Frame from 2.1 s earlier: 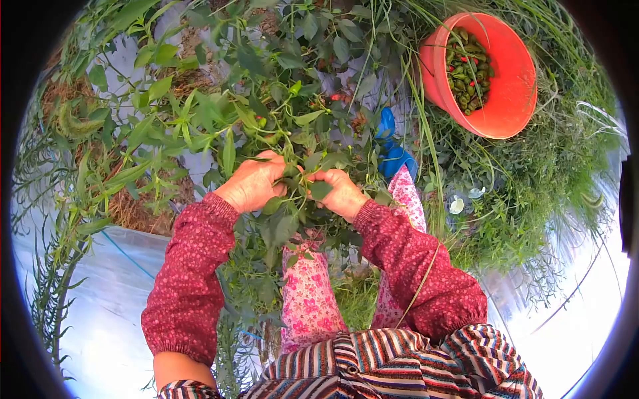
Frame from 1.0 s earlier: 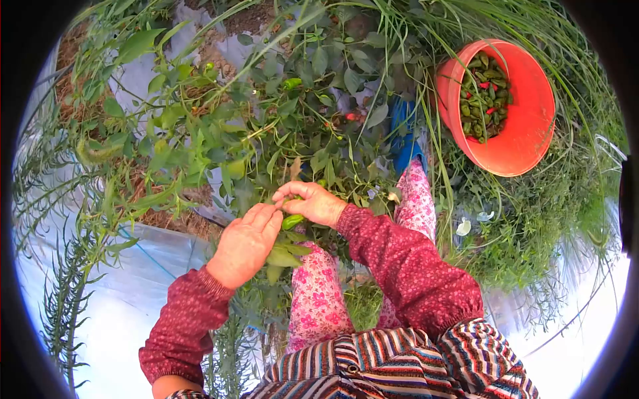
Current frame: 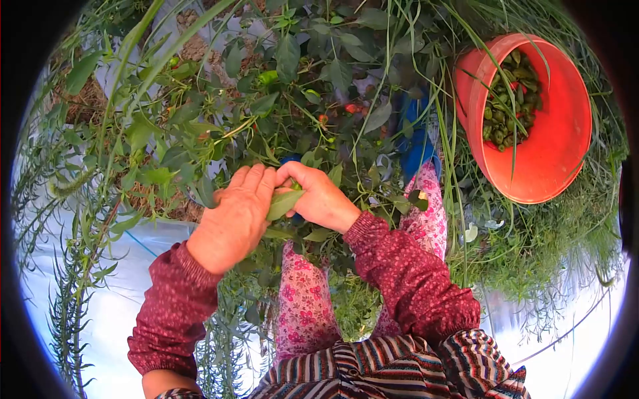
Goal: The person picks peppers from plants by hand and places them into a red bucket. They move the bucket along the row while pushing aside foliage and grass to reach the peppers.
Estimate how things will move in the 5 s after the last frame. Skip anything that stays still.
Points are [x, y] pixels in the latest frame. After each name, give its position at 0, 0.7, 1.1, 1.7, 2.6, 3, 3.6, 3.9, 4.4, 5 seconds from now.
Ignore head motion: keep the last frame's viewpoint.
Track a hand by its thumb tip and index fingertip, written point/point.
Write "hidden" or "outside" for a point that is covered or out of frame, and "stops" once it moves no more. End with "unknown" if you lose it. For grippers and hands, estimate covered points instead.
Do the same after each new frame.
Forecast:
handful of peppers: [276, 236] [276, 236] [286, 168] [313, 157] [378, 135] [340, 196] [373, 206] [323, 196] [343, 194] [542, 157]
pepper branch with orange fruit: [283, 207] [297, 191] [340, 185] [361, 148] [272, 238] [259, 254] [250, 254] [251, 251] [263, 245] [243, 270]
left hand: [261, 213]/[270, 175] [266, 84]/[268, 71] [289, 88]/[292, 77] [328, 108]/[323, 102] [307, 189]/[308, 183] [298, 199]/[297, 195] [296, 209]/[293, 207] [303, 216]/[301, 211] [315, 224]/[313, 221] [273, 241]/[272, 240]
right hand: [276, 202]/[277, 191] [281, 198]/[278, 176] [289, 183]/[293, 165] [289, 225]/[287, 221] [353, 141]/[352, 136] [326, 217]/[335, 200] [364, 184]/[364, 177] [308, 217]/[311, 190] [329, 215]/[337, 190] [538, 164]/[547, 143]

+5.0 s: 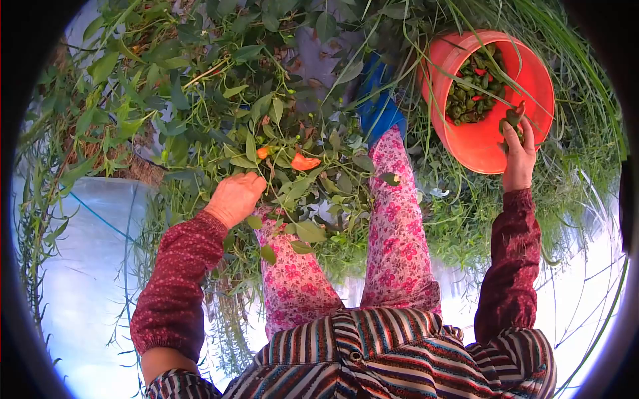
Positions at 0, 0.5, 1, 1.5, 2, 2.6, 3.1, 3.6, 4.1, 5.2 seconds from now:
pepper branch with orange fruit: [290, 185] [260, 171] [236, 183] [236, 183] hidden hidden hidden hidden hidden hidden
dark-leaved pepper plant: [260, 40] [260, 40] [264, 100] [286, 62] [276, 58] [264, 56] [273, 53] [273, 54] [286, 57] [335, 23]
left hand: [254, 191]/[254, 189] [232, 203]/[234, 198] [222, 204]/[225, 188] [254, 109]/[247, 94] [286, 145]/[270, 118] [177, 135]/[170, 121] [162, 155]/[169, 140] [240, 173]/[251, 162] [463, 120]/[464, 100] [282, 42]/[285, 43]
right hand: [507, 126]/[513, 115] [343, 130]/[341, 101] [305, 172]/[293, 151] [295, 142]/[298, 113] [308, 73]/[300, 77] [309, 60]/[301, 63] [304, 60]/[295, 65] [302, 74]/[292, 76] [335, 124]/[324, 110] [491, 86]/[478, 70]

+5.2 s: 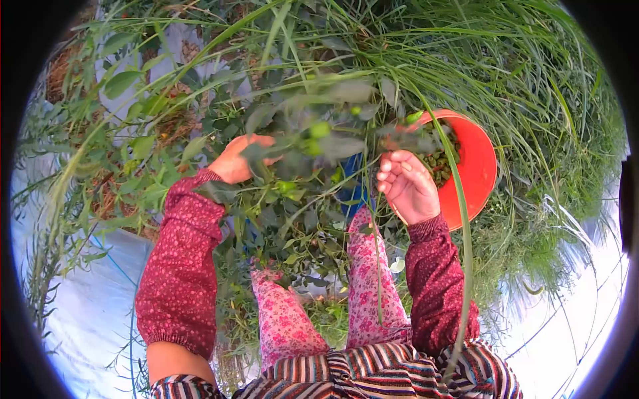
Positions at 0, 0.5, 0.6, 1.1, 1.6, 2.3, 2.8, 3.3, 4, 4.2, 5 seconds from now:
red bucket: [444, 168] [444, 168] [444, 168] [444, 168] [444, 168] [444, 168] [444, 168] [444, 168] [437, 164] [435, 163] [416, 137]
dark-leaved pepper plant: [310, 135] [285, 139] [291, 140] [304, 146] [286, 140] [255, 127] [258, 145] [273, 213] [267, 205] [262, 200] hidden
left hand: [274, 154]/[277, 152] [253, 146]/[263, 139] [268, 155]/[268, 142] [277, 143]/[276, 142] [266, 147]/[267, 137] [244, 137]/[254, 137] [237, 142]/[249, 137] [256, 178]/[262, 170] [239, 195]/[245, 182] [230, 205]/[243, 185] [230, 216]/[221, 197]
right hand: [409, 166]/[398, 157] [316, 208]/[303, 204] [307, 190]/[299, 176] [297, 184]/[310, 172] [311, 189]/[303, 173] [314, 233]/[312, 234] [318, 191]/[327, 177] [393, 200]/[390, 197] [449, 194]/[452, 193] [458, 200]/[465, 201] [448, 185]/[446, 180]

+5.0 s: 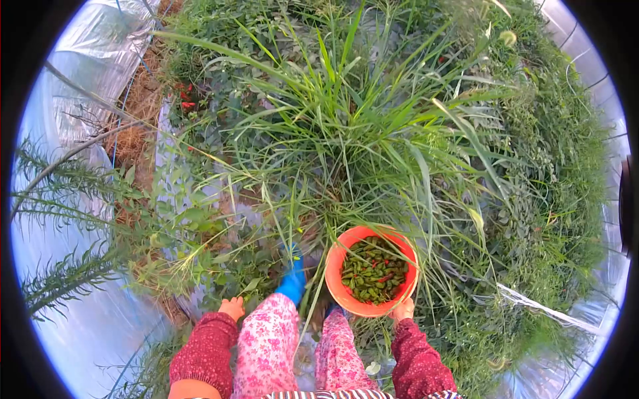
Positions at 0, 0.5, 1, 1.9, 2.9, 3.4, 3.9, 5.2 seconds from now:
red bucket: [371, 270] [372, 238] [282, 28] [352, 53] stops
clump of long grass: [344, 145] [344, 145] [344, 145] [333, 99] [352, 136] [361, 101] stops
pepper plant with green fruit: hidden hidden hidden [283, 45] [294, 106] [287, 101] [247, 108] [237, 99]
left hand: [245, 313]/[241, 301] [247, 304]/[247, 301] [217, 266]/[219, 264] [325, 72]/[330, 68] [267, 117]/[275, 109] [261, 97]/[268, 92] [199, 95]/[203, 95] [196, 89]/[204, 84]
right hand: [397, 301]/[397, 297] [433, 297]/[433, 278] [354, 62]/[348, 64] [366, 79]/[369, 81] [330, 153]/[330, 151] [311, 111]/[314, 108] [250, 91]/[256, 82] [285, 84]/[279, 84]

